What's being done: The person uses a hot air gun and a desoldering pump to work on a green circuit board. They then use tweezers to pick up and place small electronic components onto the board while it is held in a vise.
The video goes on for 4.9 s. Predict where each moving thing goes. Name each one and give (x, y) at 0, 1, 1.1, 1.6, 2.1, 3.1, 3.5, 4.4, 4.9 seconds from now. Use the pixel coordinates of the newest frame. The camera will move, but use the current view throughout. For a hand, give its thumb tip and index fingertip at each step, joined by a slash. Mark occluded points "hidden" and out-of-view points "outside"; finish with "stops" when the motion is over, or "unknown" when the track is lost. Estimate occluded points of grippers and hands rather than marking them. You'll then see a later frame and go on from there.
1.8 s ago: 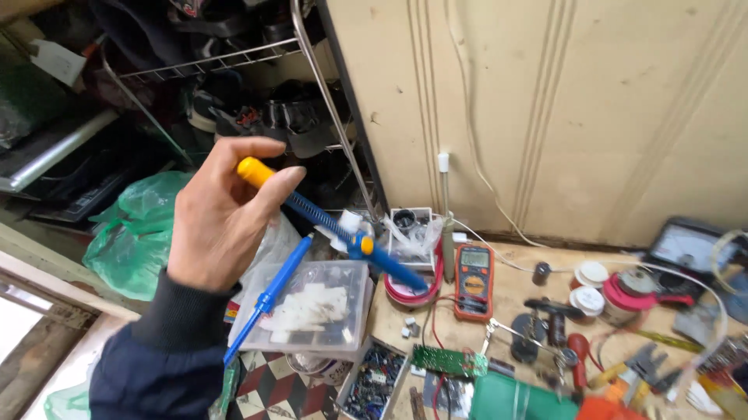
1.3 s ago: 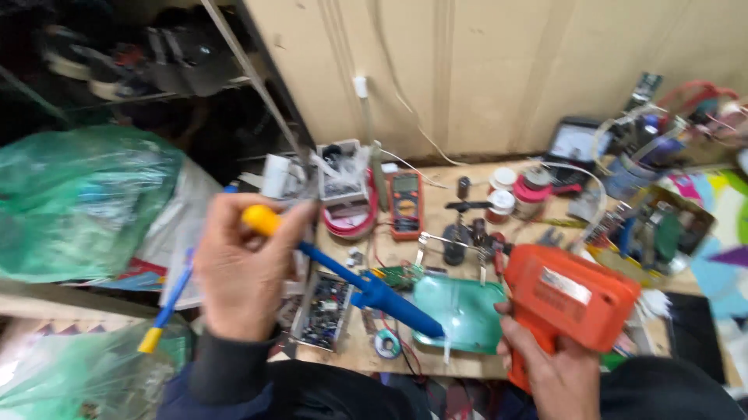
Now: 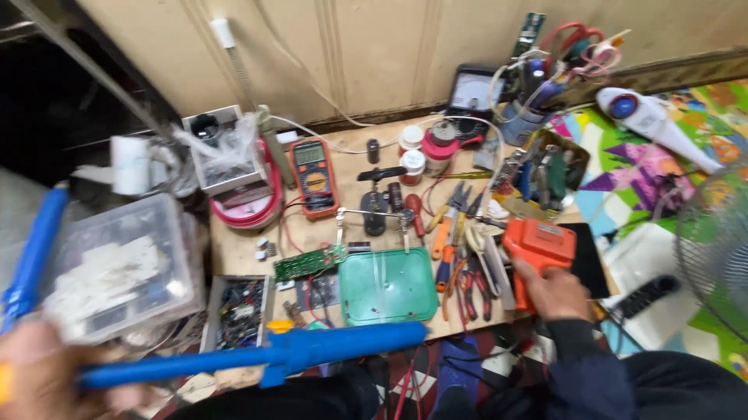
blue desoldering pump with yellow cap: (257, 356) (407, 371) (405, 368) (392, 339) (367, 320) outside (175, 252) (205, 240) (215, 241)
orange soldering gun: (538, 251) (556, 268) (556, 268) (556, 268) (556, 268) (543, 247) (421, 272) (402, 272) (400, 273)
left hand: (55, 309)/(57, 334) (356, 306)/(404, 315) (355, 305)/(406, 316) (175, 364)/(264, 299) (392, 309)/(378, 287) outside (208, 227)/(205, 220) (234, 215)/(238, 222) (242, 214)/(242, 223)
right hand: (521, 259)/(530, 279) (419, 345)/(411, 346) (410, 345)/(405, 343) (426, 315)/(425, 333) (394, 337)/(391, 277) (505, 263)/(508, 271) (397, 304)/(413, 273) (380, 300)/(401, 253) (377, 297)/(400, 252)

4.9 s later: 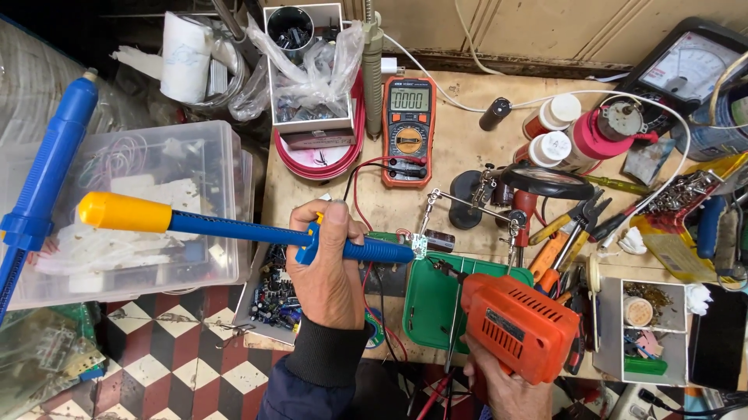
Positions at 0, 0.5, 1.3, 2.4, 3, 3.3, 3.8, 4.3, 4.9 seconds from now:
blue desoldering pump with yellow cap: (294, 238) (301, 234) (296, 234) (298, 240) (293, 241) (295, 240) (306, 238) (244, 252) (263, 272)
orange soldering gun: (517, 324) (512, 319) (511, 316) (515, 318) (516, 318) (517, 317) (514, 316) (533, 326) (605, 342)
left hand: (338, 208)/(334, 216) (344, 205)/(338, 212) (340, 204)/(335, 213) (331, 207)/(329, 218) (315, 208)/(316, 215) (319, 209)/(321, 215) (349, 208)/(343, 219) (276, 220)/(279, 228) (296, 245)/(295, 248)
right hand: (469, 336)/(516, 287) (470, 331)/(486, 308) (470, 329)/(475, 317) (473, 329)/(476, 320) (476, 329)/(473, 330) (476, 327)/(471, 332) (473, 325)/(467, 339) (478, 335)/(494, 301) (577, 348)/(542, 376)

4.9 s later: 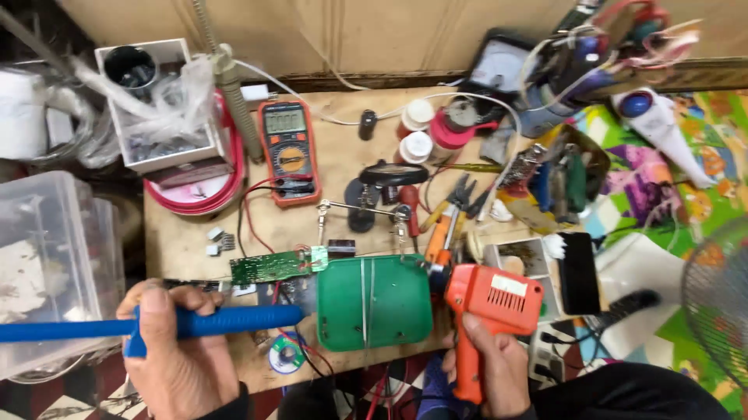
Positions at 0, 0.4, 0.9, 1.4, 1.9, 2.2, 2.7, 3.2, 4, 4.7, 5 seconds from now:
blue desoldering pump with yellow cap: (123, 329) (175, 293) (475, 262) (584, 228) (508, 243) (466, 245) (462, 248) (460, 245) (509, 240) (443, 250) (450, 248)
orange soldering gun: (489, 304) (535, 270) stops
left hand: (158, 291)/(163, 295) (219, 312)/(188, 258) unknown
right hand: (466, 316)/(446, 351) (519, 279)/(505, 297) outside/(482, 341) (546, 362)/(543, 349) (466, 326)/(505, 338) (429, 328)/(434, 301) (428, 332)/(447, 322) (427, 326)/(444, 309) (472, 304)/(489, 312) (436, 289)/(454, 277) (360, 318)/(383, 305)

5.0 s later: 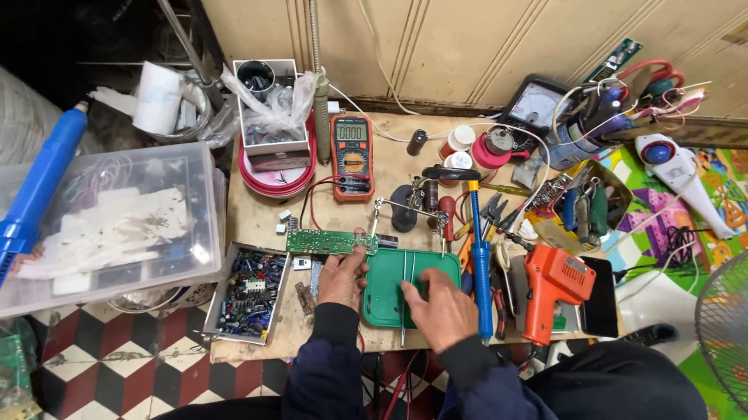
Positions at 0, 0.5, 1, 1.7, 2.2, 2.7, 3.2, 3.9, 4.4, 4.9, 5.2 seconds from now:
metal tweezers: (407, 292) (410, 284) (410, 265) (398, 268) stops
right hand: (404, 288)/(421, 283) (405, 281)/(413, 273) (402, 270)/(402, 251) (390, 266)/(389, 261) stops

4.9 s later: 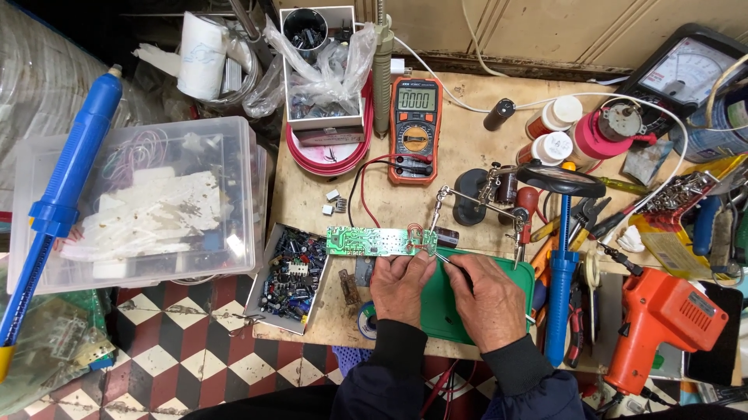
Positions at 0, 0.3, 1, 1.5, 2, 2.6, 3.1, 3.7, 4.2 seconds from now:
metal tweezers: (459, 272) (456, 270) (455, 270) (444, 259) (446, 265) (462, 289) (458, 289) (453, 285) (449, 283)
left hand: (424, 255)/(408, 246) (423, 255)/(408, 249) (424, 254)/(405, 258) (422, 253)/(407, 250) (423, 254)/(407, 254) (426, 252)/(407, 248) (426, 251)/(405, 263) (432, 251)/(405, 259) (430, 253)/(409, 258)
right hand: (450, 270)/(451, 260) (448, 271)/(448, 264) (444, 270)/(444, 275) (450, 264)/(452, 277) (457, 272)/(452, 283) (463, 270)/(449, 272) (463, 271)/(448, 274) (468, 266)/(455, 288) (465, 267)/(452, 284)

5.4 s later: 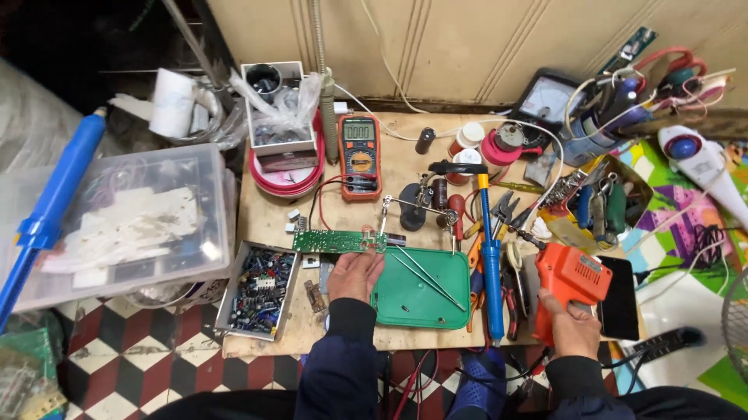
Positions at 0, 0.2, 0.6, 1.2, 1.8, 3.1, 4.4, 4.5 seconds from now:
orange soldering gun: (567, 278) (567, 274) (518, 291) (455, 278) stops
right hand: (544, 289)/(560, 311) (540, 280)/(545, 298) (480, 311)/(476, 309) (426, 298)/(457, 252) (417, 303)/(452, 253) (418, 299)/(438, 264) (419, 302)/(457, 254) (418, 301)/(454, 255)

